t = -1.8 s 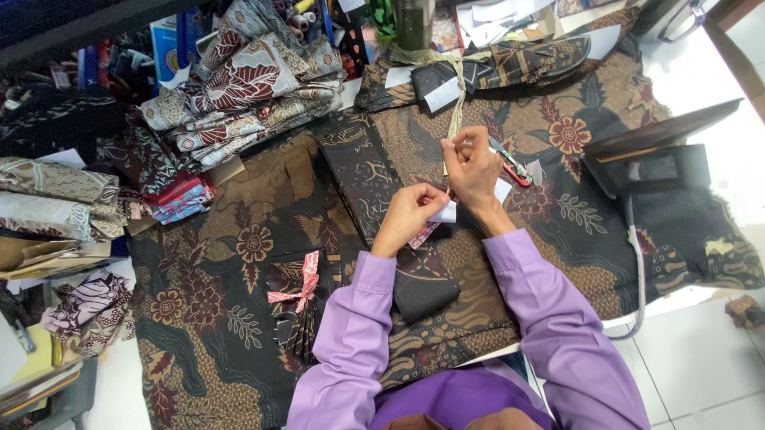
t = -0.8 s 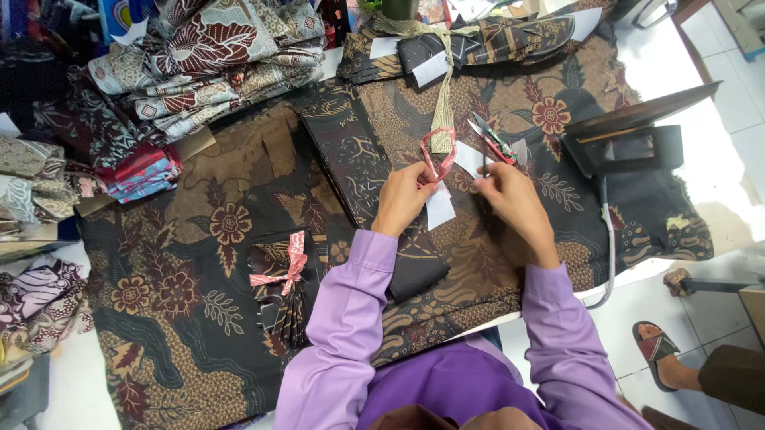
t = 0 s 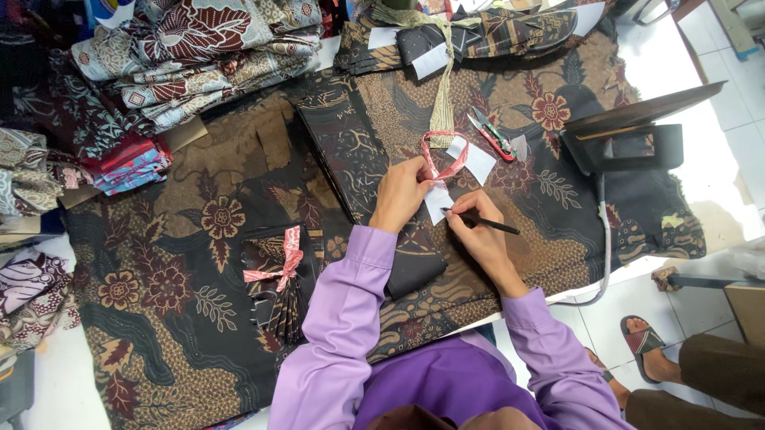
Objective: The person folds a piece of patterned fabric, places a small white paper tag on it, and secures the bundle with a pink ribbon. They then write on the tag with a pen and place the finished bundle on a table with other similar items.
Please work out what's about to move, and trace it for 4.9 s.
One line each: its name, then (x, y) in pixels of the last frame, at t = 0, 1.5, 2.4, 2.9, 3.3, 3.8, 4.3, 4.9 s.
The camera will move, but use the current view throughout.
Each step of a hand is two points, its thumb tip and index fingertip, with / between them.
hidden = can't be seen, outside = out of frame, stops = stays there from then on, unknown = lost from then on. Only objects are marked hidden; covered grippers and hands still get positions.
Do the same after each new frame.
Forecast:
folded dark batik fabric stack: (359, 179) (359, 179) (376, 175) (336, 216) (425, 214) stops
pink patterned ribbon: (443, 155) (510, 191) (664, 267) (402, 213) (464, 236) (461, 249) (470, 214) (447, 232)
white paper tag: (438, 203) (498, 218) (601, 261) (538, 274) (499, 283) (470, 270) (499, 222) (472, 249)
black pen: (488, 222) (469, 158) (469, 158) (469, 158) hidden hidden hidden hidden
left hand: (432, 183)/(426, 176) (479, 199)/(471, 188) (362, 158)/(327, 143) (327, 253)/(329, 186) (425, 194)/(416, 168) (378, 193)/(362, 182) (389, 214)/(389, 207) (436, 232)/(435, 230)
right hand: (450, 213)/(460, 211) (548, 169)/(524, 178) (750, 301)/(689, 260) (404, 231)/(410, 207) (461, 238)/(470, 228) (470, 248)/(460, 235) (472, 237)/(463, 227) (456, 264)/(454, 248)

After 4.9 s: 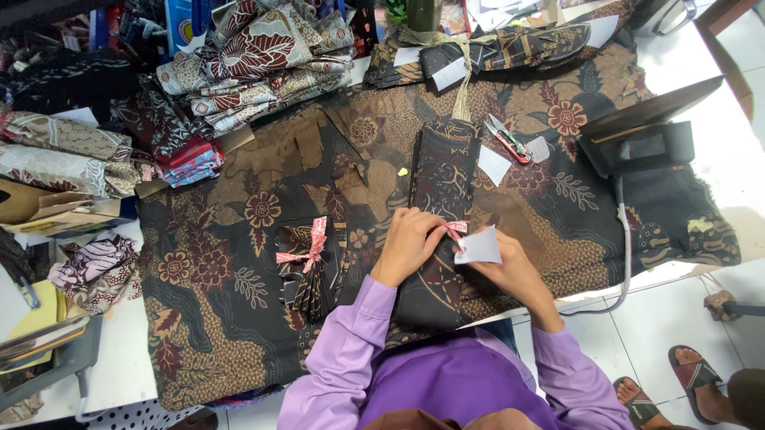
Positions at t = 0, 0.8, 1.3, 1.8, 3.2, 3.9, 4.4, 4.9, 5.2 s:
pink patterned ribbon: (455, 229) (429, 212) (436, 220) (437, 225) (442, 223) (435, 231) (442, 231) (438, 226) (430, 226)
white paper tag: (479, 246) (452, 215) (457, 231) (453, 232) (421, 233) (416, 224) (432, 253) (430, 250) (430, 243)
left hand: (444, 229)/(444, 229) (445, 238)/(444, 232) (442, 235)/(439, 226) (439, 241)/(438, 229) (437, 235)/(437, 229) (430, 226)/(432, 223) (435, 242)/(434, 226) (431, 234)/(428, 223) (431, 235)/(420, 229)
right hand: (464, 261)/(463, 245) (443, 109)/(436, 83) (455, 209)/(445, 199) (443, 241)/(437, 216) (443, 235)/(441, 218) (445, 240)/(445, 236) (441, 233)/(445, 218) (450, 230)/(444, 222) (447, 228)/(447, 218)

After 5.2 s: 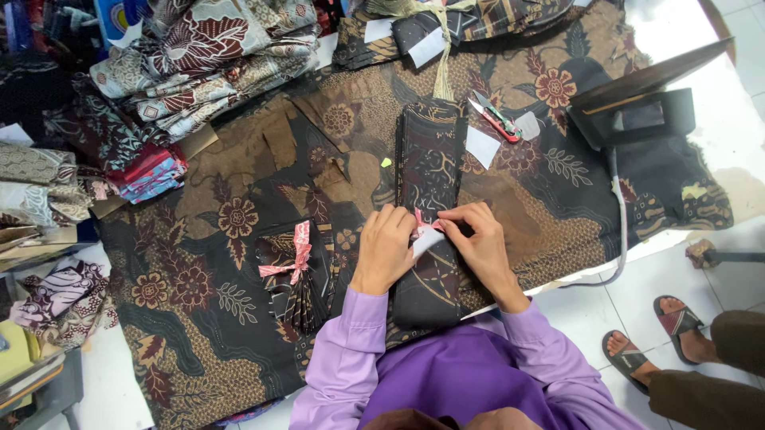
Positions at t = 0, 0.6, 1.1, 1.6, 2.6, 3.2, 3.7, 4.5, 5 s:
pink patterned ribbon: (426, 223) (441, 224) (434, 198) (445, 202) (440, 205) (446, 207) (447, 204) (445, 205) (449, 211)
white paper tag: (427, 241) (438, 196) (462, 187) (463, 197) (466, 218) (465, 212) (467, 209) (458, 239) (462, 233)
left hand: (428, 233)/(416, 227) (442, 230)/(432, 222) (443, 219)/(442, 212) (448, 214)/(441, 207) (443, 200)/(438, 202) (448, 210)/(434, 197) (451, 211)/(437, 202) (447, 210)/(434, 198) (451, 212)/(443, 206)
right hand: (444, 224)/(444, 213) (448, 224)/(451, 217) (452, 219)/(455, 213) (447, 214)/(444, 189) (446, 216)/(456, 207) (454, 207)/(457, 203) (454, 204)/(457, 202) (453, 216)/(453, 206) (453, 217)/(455, 209)

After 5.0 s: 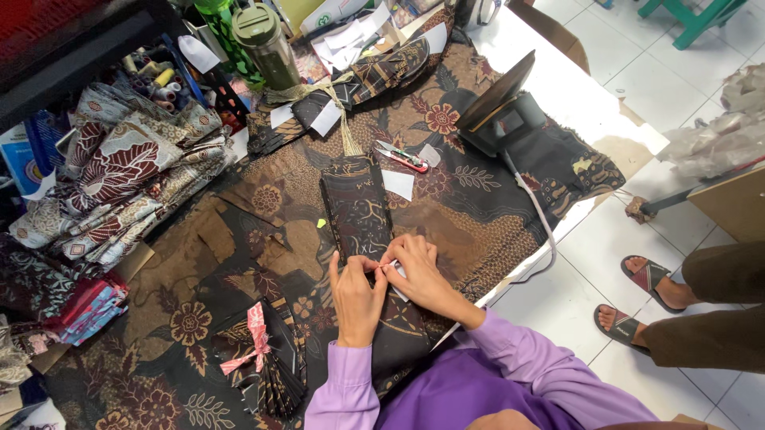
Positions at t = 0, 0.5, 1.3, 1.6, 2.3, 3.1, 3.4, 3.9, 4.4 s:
pink patterned ribbon: (379, 268) (377, 265) (380, 262) (382, 261) (378, 273) (374, 284) stops
white paper tag: (398, 282) (399, 287) (404, 282) (404, 283) (400, 279) (399, 297) stops
left hand: (380, 268)/(369, 266) (375, 270)/(371, 265) (378, 269)/(374, 265) (380, 270)/(375, 269) (381, 275)/(373, 277) (371, 289)/(369, 284) (373, 290)/(370, 288) stops
right hand: (385, 271)/(385, 264) (382, 272)/(382, 270) (384, 265)/(380, 265) (384, 267)/(382, 266) (383, 279)/(382, 273) (382, 289)/(379, 283) stops

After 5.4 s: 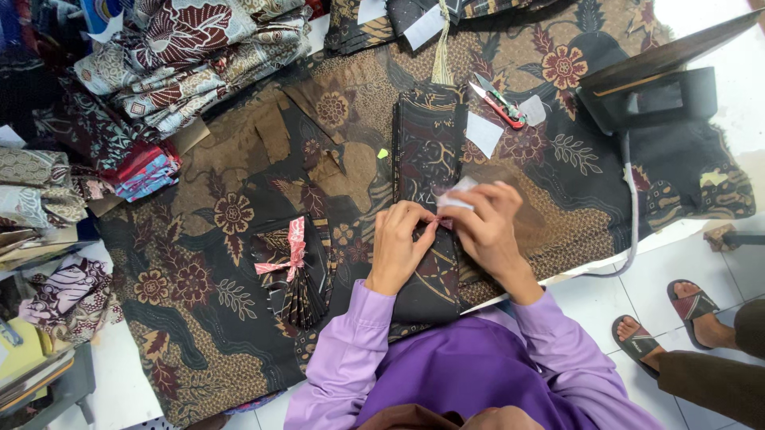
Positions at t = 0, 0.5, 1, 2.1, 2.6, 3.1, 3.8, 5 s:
pink patterned ribbon: (440, 220) (428, 215) (431, 213) (431, 200) (452, 201) (436, 202) (435, 212) (438, 208)
white paper tag: (457, 195) (449, 196) (446, 193) (460, 210) (459, 183) (458, 176) hidden hidden
left hand: (436, 225)/(430, 219) (434, 224)/(430, 218) (433, 224)/(428, 213) (435, 217)/(441, 206) (444, 216)/(445, 208) (446, 220)/(442, 212) (437, 218)/(433, 218) (438, 216)/(425, 202)
right hand: (452, 217)/(449, 207) (441, 229)/(445, 214) (451, 224)/(453, 213) (455, 220)/(458, 207) (457, 222)/(464, 215) (448, 221)/(444, 204) (448, 222)/(446, 211) (447, 215)/(444, 205)

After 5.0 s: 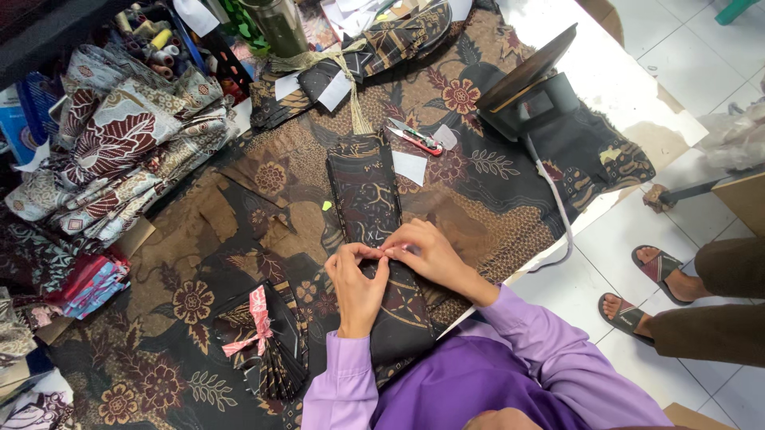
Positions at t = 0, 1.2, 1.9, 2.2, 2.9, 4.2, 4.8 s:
pink patterned ribbon: (382, 252) (397, 250) (394, 257) (396, 258) (403, 268) (384, 266) (387, 267)
white paper tag: hidden hidden hidden hidden (423, 254) (407, 250) (413, 253)
left hand: (385, 259)/(369, 250) (388, 258)/(378, 254) (386, 266)/(381, 265) (383, 270)/(377, 265) (405, 272)/(400, 256) (398, 262)/(384, 249) (402, 266)/(389, 253)
right hand: (392, 255)/(386, 248) (393, 256)/(397, 256) (390, 263)/(391, 260) (396, 262)/(395, 257) (407, 166)/(403, 153) (447, 264)/(440, 261) (442, 263)/(435, 266)

